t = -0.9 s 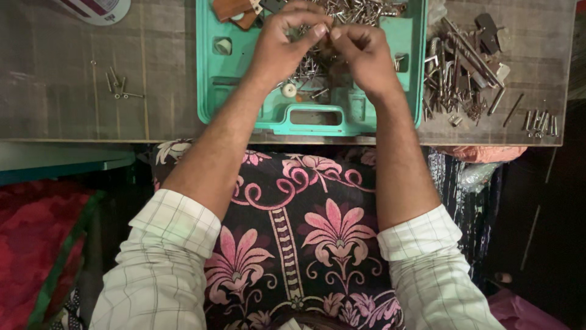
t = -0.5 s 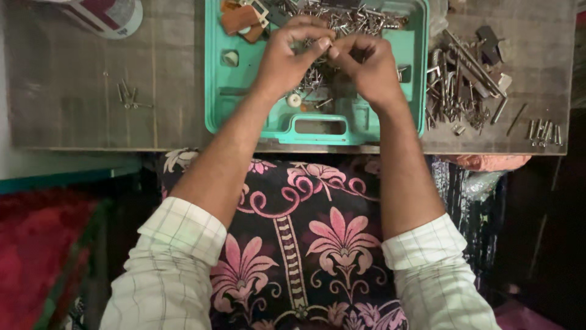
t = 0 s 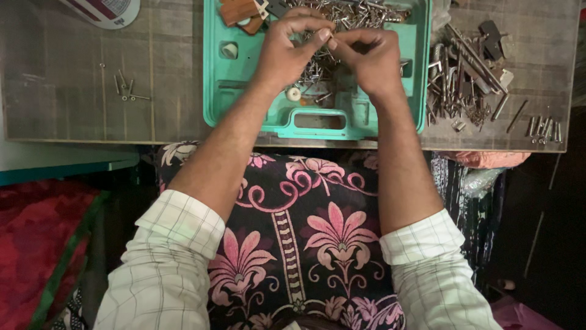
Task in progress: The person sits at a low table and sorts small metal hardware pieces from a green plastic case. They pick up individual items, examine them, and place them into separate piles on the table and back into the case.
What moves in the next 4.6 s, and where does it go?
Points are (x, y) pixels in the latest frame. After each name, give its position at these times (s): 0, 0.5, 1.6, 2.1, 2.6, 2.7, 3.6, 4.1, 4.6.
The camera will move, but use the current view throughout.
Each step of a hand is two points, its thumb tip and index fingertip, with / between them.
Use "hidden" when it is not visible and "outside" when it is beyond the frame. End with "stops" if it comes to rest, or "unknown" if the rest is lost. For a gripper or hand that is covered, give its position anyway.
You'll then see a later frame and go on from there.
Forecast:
small steel bolt with nut: (331, 37) (329, 46) (320, 52) (308, 54) hidden hidden hidden hidden (133, 61)
left hand: (327, 36)/(330, 27) (325, 37)/(320, 33) (309, 24)/(317, 37) (298, 26)/(324, 36) (205, 11)/outside (153, 23)/(161, 9) (120, 68)/(112, 29) (162, 33)/outside (315, 42)/(325, 27)
right hand: (332, 45)/(333, 44) (332, 49)/(341, 48) (328, 55)/(329, 46) (332, 38)/(323, 21) (355, 15)/(355, 6) (352, 19)/(352, 8) (342, 19)/(342, 3) (367, 23)/(369, 9) (349, 51)/(354, 38)

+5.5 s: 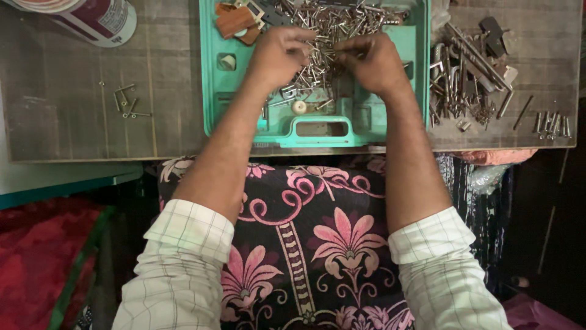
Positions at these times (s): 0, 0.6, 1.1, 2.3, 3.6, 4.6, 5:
left hand: (306, 50)/(315, 34) (305, 52)/(309, 36) (306, 40)/(307, 29) (297, 32)/(300, 23) (281, 49)/(284, 47) (328, 30)/(331, 24) outside
right hand: (341, 60)/(339, 49) (340, 56)/(334, 48) (338, 54)/(342, 48) (335, 59)/(335, 38) (325, 76)/(325, 75) (335, 36)/(332, 21) (344, 30)/(338, 24)

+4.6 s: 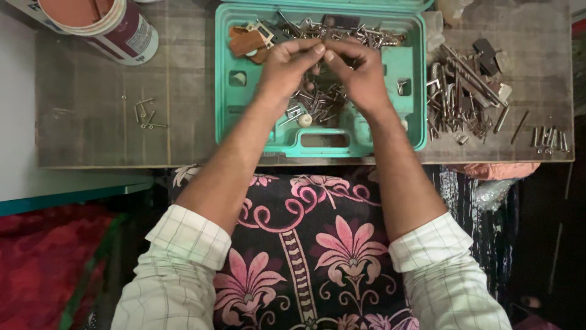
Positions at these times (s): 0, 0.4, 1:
left hand: (320, 51)/(322, 46) (316, 24)/(319, 9) (332, 41)/(337, 33)
right hand: (326, 56)/(322, 43) (333, 51)/(328, 46) (328, 58)/(335, 57)

